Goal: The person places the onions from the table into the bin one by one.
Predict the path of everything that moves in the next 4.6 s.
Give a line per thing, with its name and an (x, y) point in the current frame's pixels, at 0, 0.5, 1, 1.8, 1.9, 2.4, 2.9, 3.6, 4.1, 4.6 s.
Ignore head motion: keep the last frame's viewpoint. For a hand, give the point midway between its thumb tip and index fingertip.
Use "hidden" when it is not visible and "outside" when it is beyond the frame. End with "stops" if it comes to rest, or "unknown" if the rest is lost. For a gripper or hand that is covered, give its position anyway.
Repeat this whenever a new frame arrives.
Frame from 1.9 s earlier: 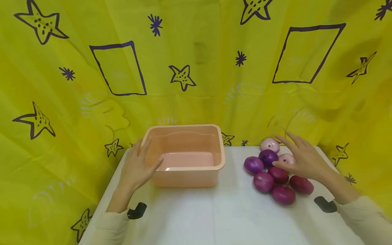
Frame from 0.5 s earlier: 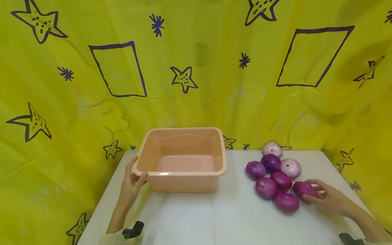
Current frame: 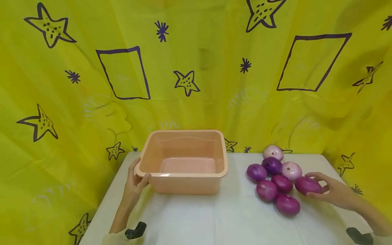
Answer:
magenta onion: (308, 186) (290, 158) (264, 133) (203, 130) (196, 132) (180, 143) (185, 165) stops
right hand: (310, 186) (294, 159) (266, 135) (205, 132) (199, 134) (182, 145) (181, 142) (227, 132) (276, 144) (297, 161)

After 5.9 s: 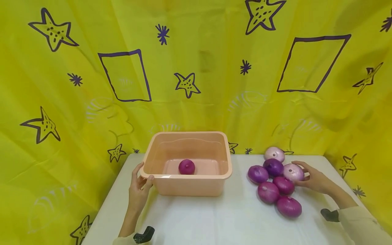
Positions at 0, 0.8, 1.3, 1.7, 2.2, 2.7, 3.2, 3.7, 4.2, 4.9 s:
pale pink onion: (293, 173) (291, 145) (279, 138) (252, 130) (210, 128) (181, 141) (177, 148) (166, 173) hidden hidden
right hand: (297, 174) (297, 146) (284, 138) (255, 131) (214, 129) (184, 142) (179, 149) (178, 146) (190, 140) (249, 136)

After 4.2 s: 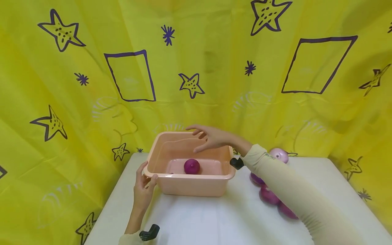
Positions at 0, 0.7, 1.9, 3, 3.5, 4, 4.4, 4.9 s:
dark purple onion: (276, 168) (276, 168) (276, 168) (276, 168) (279, 163) (277, 147) (277, 144) (263, 139)
right hand: (193, 140) (253, 137) (280, 163) (279, 169) (280, 163) (281, 147) (280, 143) (265, 138)

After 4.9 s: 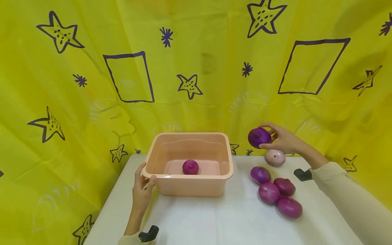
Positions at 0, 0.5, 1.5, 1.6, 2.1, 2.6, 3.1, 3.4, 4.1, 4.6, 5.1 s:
dark purple onion: (260, 138) (229, 134) (187, 143) (186, 144) (176, 166) stops
right hand: (263, 138) (233, 134) (188, 145) (187, 146) (186, 145) (202, 140) (242, 145) (264, 153) (284, 173) (288, 185) (288, 186)

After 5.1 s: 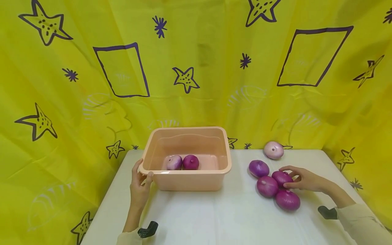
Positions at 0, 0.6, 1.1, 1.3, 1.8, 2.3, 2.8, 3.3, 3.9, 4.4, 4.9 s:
magenta onion: (282, 179) (283, 165) (276, 141) (271, 136) (247, 131) (210, 130) (186, 135) (184, 144) (188, 157) stops
right hand: (286, 180) (285, 165) (278, 142) (274, 138) (249, 131) (212, 131) (188, 137) (185, 138) (186, 137) (211, 137) (255, 148)

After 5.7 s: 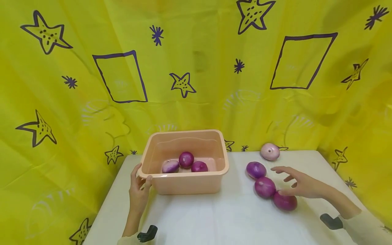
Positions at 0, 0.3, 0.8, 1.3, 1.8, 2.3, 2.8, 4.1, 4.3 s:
magenta onion: (285, 201) (285, 201) (284, 199) (285, 199) (285, 182) (281, 158) (276, 144) (214, 131) (202, 132)
right hand: (280, 181) (286, 193) (288, 199) (288, 198) (288, 182) (284, 159) (279, 145) (216, 132) (204, 133)

